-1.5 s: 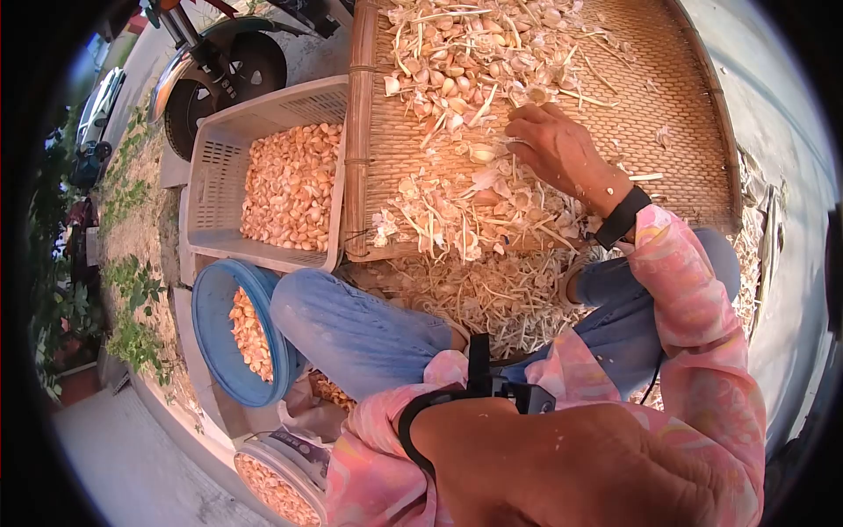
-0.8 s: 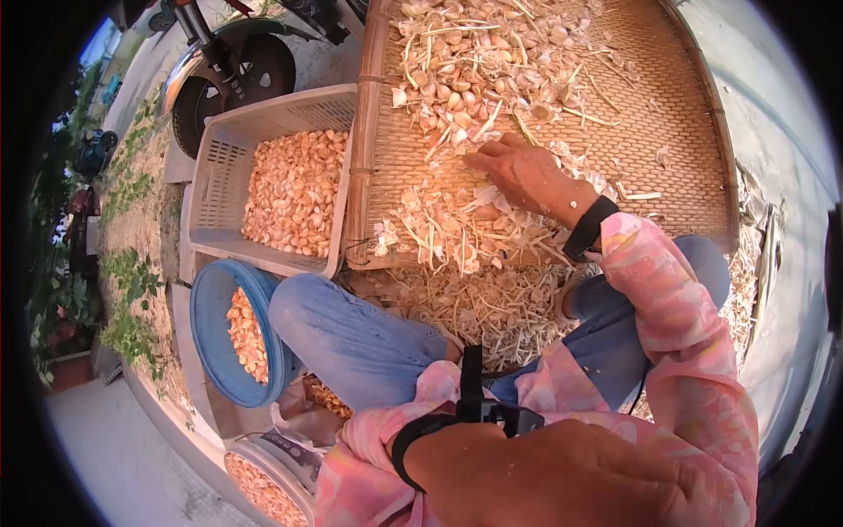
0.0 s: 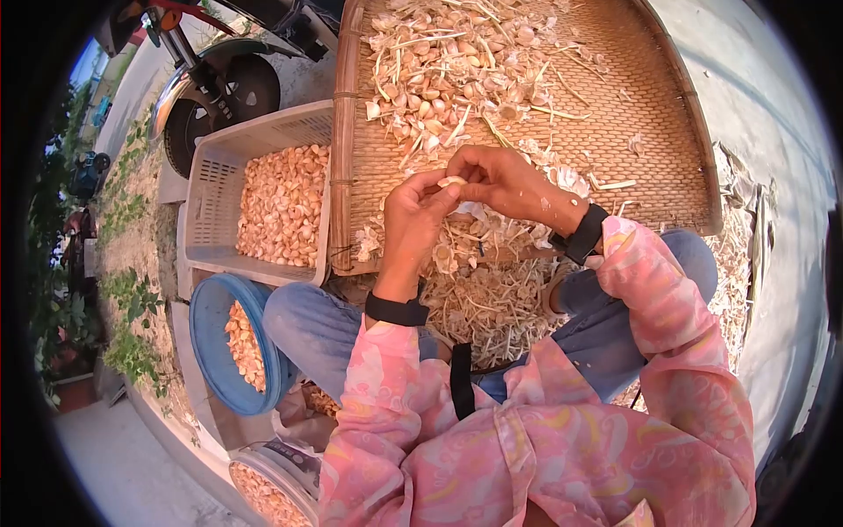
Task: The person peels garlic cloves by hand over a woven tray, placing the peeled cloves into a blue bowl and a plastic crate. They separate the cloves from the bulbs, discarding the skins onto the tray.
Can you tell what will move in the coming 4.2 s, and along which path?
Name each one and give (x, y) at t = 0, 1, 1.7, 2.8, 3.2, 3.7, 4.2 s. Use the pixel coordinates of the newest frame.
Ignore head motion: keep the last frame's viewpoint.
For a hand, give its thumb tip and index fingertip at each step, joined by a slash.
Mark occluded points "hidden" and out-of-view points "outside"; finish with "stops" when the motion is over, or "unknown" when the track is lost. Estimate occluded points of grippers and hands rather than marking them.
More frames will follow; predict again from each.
papery garlic piece: hidden hidden hidden (487, 138) (477, 178) (467, 185) (459, 176)
left hand: (454, 187)/(452, 172) (451, 185)/(459, 188) outside/(602, 491) (289, 208)/(295, 194) (409, 202)/(437, 164) outside (306, 433)/(404, 365)
right hand: (454, 191)/(455, 181) (459, 182)/(464, 182) (468, 235)/(480, 233) (488, 140)/(479, 130) (480, 171)/(478, 164) (471, 190)/(469, 179) (463, 186)/(460, 174)

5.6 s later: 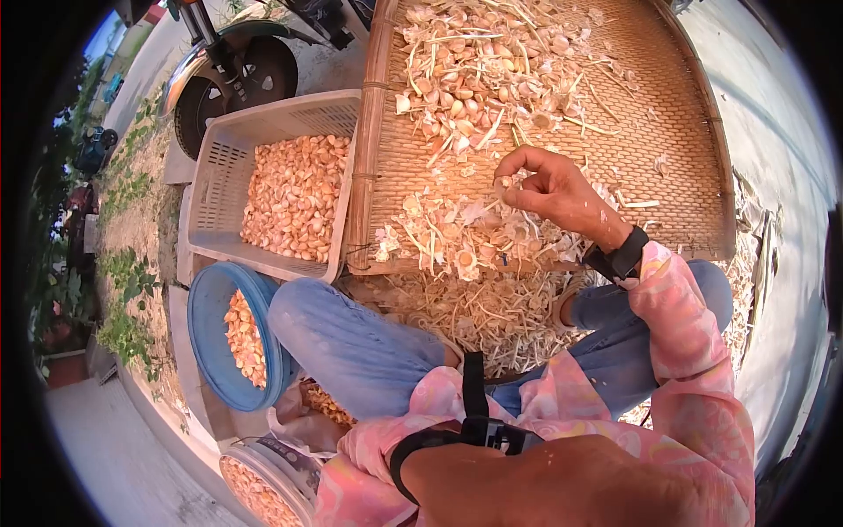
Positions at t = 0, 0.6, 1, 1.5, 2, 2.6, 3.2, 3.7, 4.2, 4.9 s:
cream pointed garlic clove: hidden (493, 239) (519, 351) hidden hidden hidden hidden hidden hidden hidden
papery garlic piece: (506, 183) (516, 158) hidden hidden hidden hidden hidden hidden hidden hidden
small garlic clove: hidden hidden hidden hidden hidden (453, 145) (486, 187) hidden hidden hidden
right hand: (506, 197)/(503, 180) (523, 151)/(516, 134) (481, 179)/(483, 176) (509, 145)/(493, 111) (490, 138)/(486, 129) (524, 164)/(516, 144) (502, 188)/(506, 181) (511, 185)/(510, 178) (501, 170)/(495, 161) (706, 467)/(705, 481)

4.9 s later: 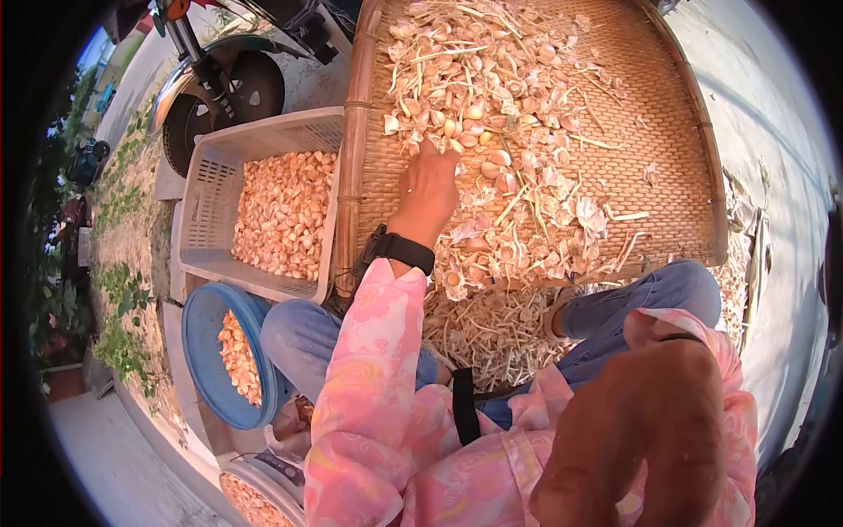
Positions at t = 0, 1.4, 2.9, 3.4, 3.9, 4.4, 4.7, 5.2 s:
pinkish garlic clove: hidden (361, 301) (384, 293) (323, 248) (292, 223) (273, 208) hidden hidden
left hand: (443, 173)/(451, 162) (349, 304)/(353, 286) (371, 293)/(372, 277) outside outside (268, 208)/(268, 205) (291, 197)/(290, 193) (278, 186)/(276, 190)

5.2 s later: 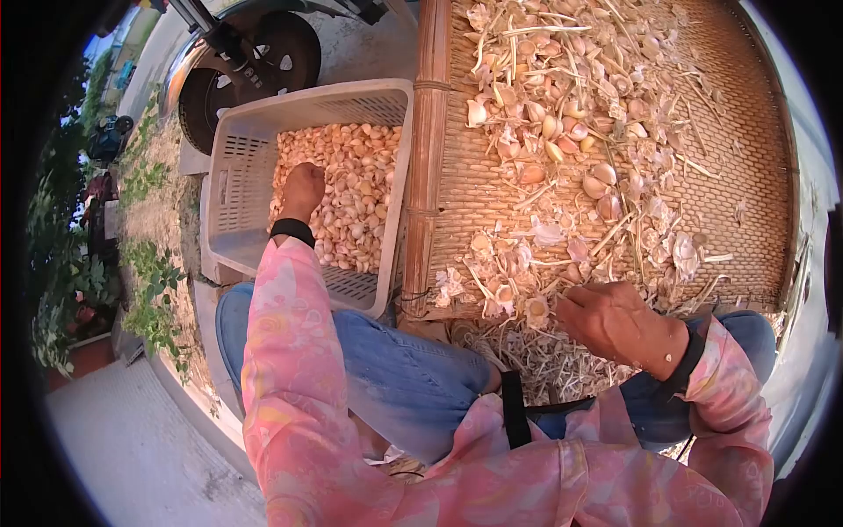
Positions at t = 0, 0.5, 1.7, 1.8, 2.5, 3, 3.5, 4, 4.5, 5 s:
white-skinned garlic clove: hidden hidden (572, 293) (417, 251) hidden hidden hidden hidden hidden hidden
small white garlic clove: hidden hidden hidden hidden hidden hidden (621, 203) (619, 245) (624, 244) (621, 236)
left hand: (319, 169)/(318, 173) (251, 330)/(246, 325) (562, 305)/(560, 273) (430, 272)/(419, 250) (618, 262)/(625, 248) (586, 302)/(580, 276) (615, 209)/(615, 192) (620, 245)/(611, 236) (611, 243)/(598, 235) (623, 247)/(611, 242)
right hand: (577, 320)/(578, 316) (570, 278)/(565, 242) (607, 286)/(622, 280) (607, 317)/(625, 305) (631, 261)/(637, 255) (620, 275)/(630, 275) (626, 276)/(636, 270) (628, 254)/(620, 238) (628, 255)/(630, 240) (631, 240)/(628, 251)

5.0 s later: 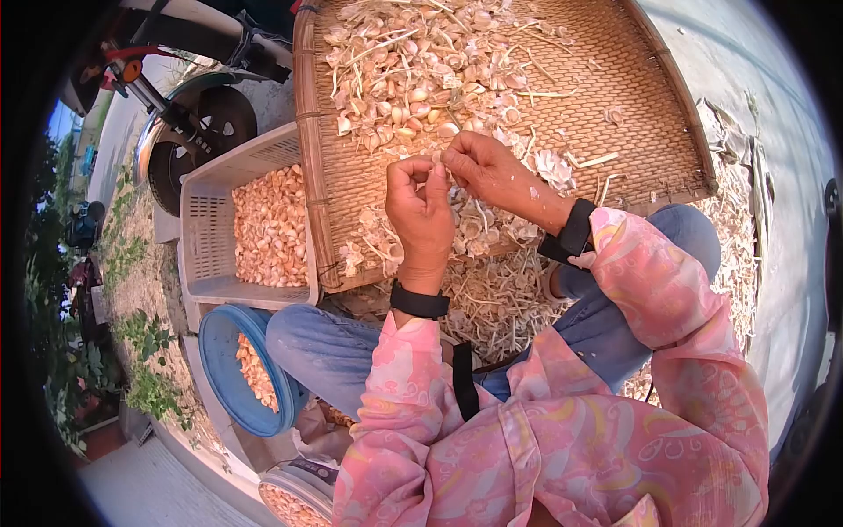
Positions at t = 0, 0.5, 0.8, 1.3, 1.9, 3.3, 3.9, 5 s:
small white garlic clove: (437, 158) (427, 191) (421, 210) hidden hidden hidden hidden hidden
plump pinkish garlic clove: hidden hidden hidden hidden (462, 139) (442, 179) (438, 167) hidden
cream garlic clove with thin tip: (448, 129) (448, 129) (448, 129) (448, 129) (448, 129) (448, 129) (448, 129) (442, 113)
left hand: (440, 165)/(430, 166) (433, 173)/(422, 170) (412, 190)/(419, 178) (426, 176)/(455, 178) (336, 178)/(338, 174) outside/(557, 511) outside (438, 142)/(438, 134)
right hand: (447, 157)/(456, 170) (457, 142)/(472, 174) (470, 134)/(474, 160) (449, 134)/(432, 163) (466, 146)/(456, 133) (444, 174)/(443, 172) (439, 162)/(432, 158) (696, 462)/(662, 487)

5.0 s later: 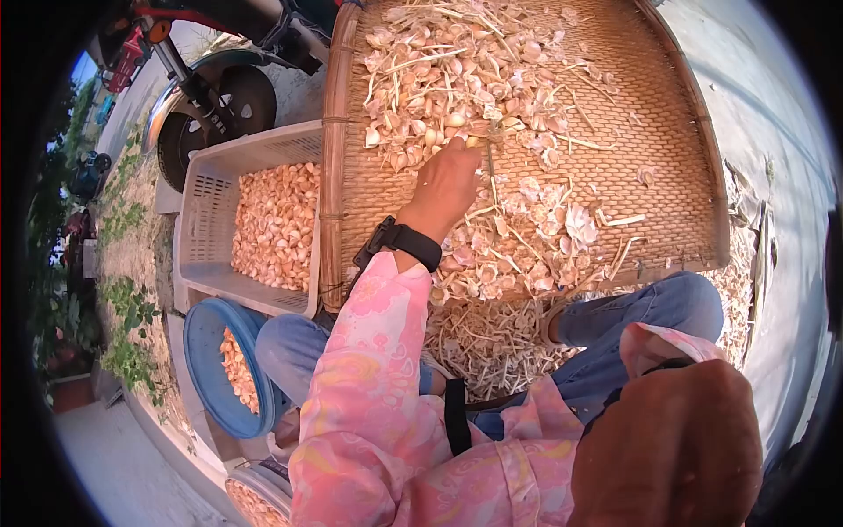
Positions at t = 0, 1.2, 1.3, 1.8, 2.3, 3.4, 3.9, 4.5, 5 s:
plump pinkish garlic clove: hidden (484, 186) (476, 193) (308, 273) (185, 348) hidden hidden hidden hidden
cream garlic clove with thin tip: (474, 141) (404, 268) (407, 273) (399, 287) hidden hidden (200, 370) (224, 264) hidden
left hand: (470, 176)/(471, 167) (389, 272)/(393, 255) (391, 276)/(394, 259) (374, 295)/(379, 280) (325, 316)/(328, 297) unknown
right hand: outside (520, 182)/(498, 169) (504, 182)/(484, 173) outside (202, 351)/(170, 325) (487, 203)/(474, 175) (424, 205)/(411, 195) (466, 195)/(458, 173) (479, 182)/(474, 177)

